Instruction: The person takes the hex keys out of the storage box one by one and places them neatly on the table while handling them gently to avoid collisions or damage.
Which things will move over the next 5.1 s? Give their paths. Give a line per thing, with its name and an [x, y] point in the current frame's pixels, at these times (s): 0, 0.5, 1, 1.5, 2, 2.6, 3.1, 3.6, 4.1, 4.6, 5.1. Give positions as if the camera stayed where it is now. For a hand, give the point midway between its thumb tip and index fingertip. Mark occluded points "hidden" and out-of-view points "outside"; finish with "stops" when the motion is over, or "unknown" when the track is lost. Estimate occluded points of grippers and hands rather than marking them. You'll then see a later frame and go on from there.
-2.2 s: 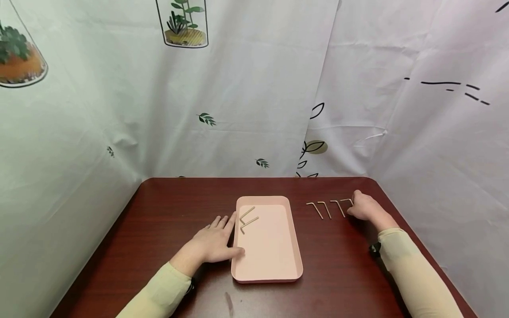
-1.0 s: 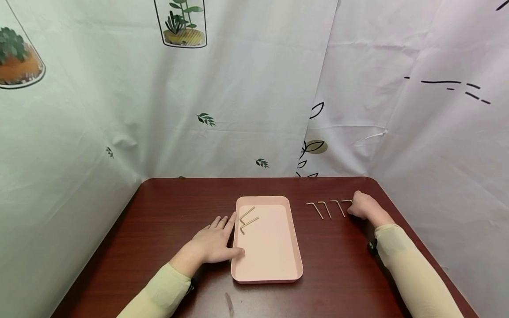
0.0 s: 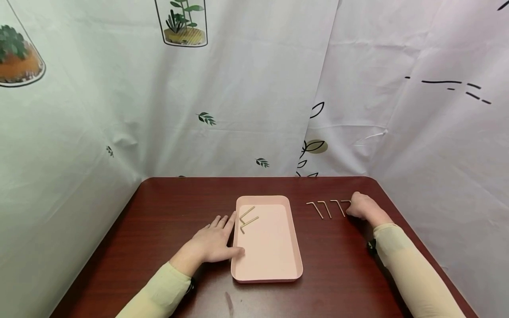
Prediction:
right hand: [354, 212] [353, 206] [342, 201] [326, 199] [309, 200] [292, 203] [279, 210] [267, 215] [262, 217] [255, 220] [249, 224]

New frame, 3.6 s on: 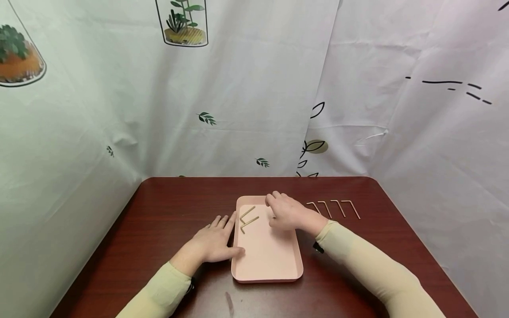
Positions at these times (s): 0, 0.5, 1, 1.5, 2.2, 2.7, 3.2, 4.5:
right hand: [268, 215] [262, 217] [255, 220] [249, 224] [247, 228] [247, 228] [245, 229] [243, 231]

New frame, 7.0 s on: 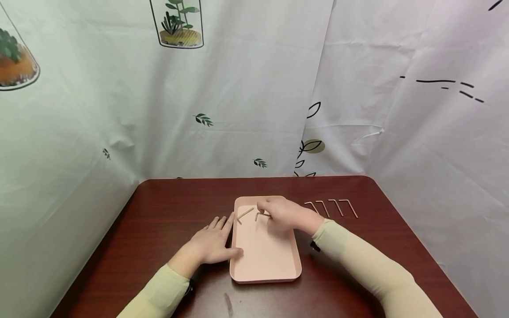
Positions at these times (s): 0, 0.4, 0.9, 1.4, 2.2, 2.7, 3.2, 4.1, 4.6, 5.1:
metal hex key: [263, 215] [269, 210] [278, 206] [287, 205] [300, 201] [308, 202] [316, 201] [329, 200] [339, 200] [347, 201]
right hand: [265, 218] [270, 215] [280, 211] [288, 209] [304, 207] [311, 207] [318, 207] [331, 206] [340, 205] [348, 206]

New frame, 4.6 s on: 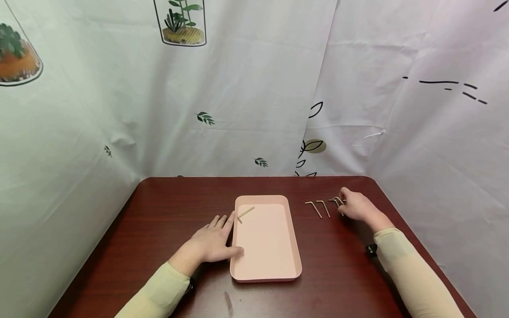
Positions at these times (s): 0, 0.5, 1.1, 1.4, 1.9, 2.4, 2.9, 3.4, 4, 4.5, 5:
metal hex key: [340, 201] [348, 202] [356, 202] [360, 202] [361, 202] [360, 203] [360, 203] [360, 202] hidden hidden [361, 205]
right hand: [341, 205] [349, 207] [358, 207] [362, 207] [364, 208] [364, 208] [363, 210] [363, 211] [353, 200] [332, 195] [311, 196]

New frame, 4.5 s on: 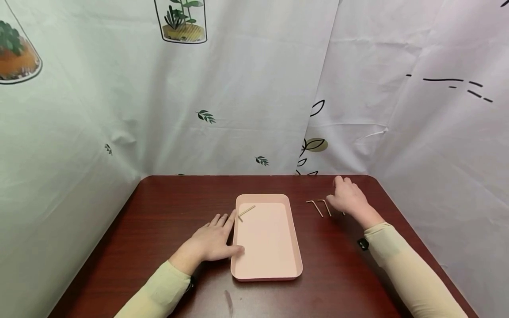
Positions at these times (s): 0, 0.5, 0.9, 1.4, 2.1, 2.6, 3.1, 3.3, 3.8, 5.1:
right hand: [333, 194] [312, 195] [299, 196] [287, 201] [272, 208] [263, 214] [255, 215] [252, 216] [249, 215] [245, 217]

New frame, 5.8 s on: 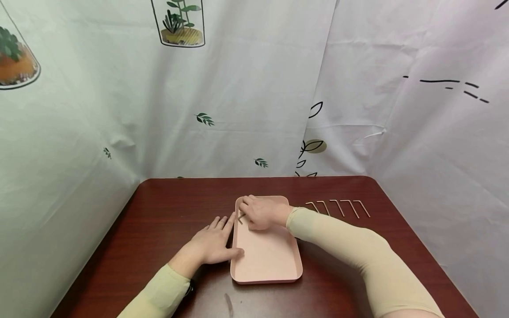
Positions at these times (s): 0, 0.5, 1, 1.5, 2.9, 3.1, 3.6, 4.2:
metal hex key: [243, 216] [242, 216] [241, 217] [240, 218] [247, 218] [248, 218] [251, 217] [254, 215]

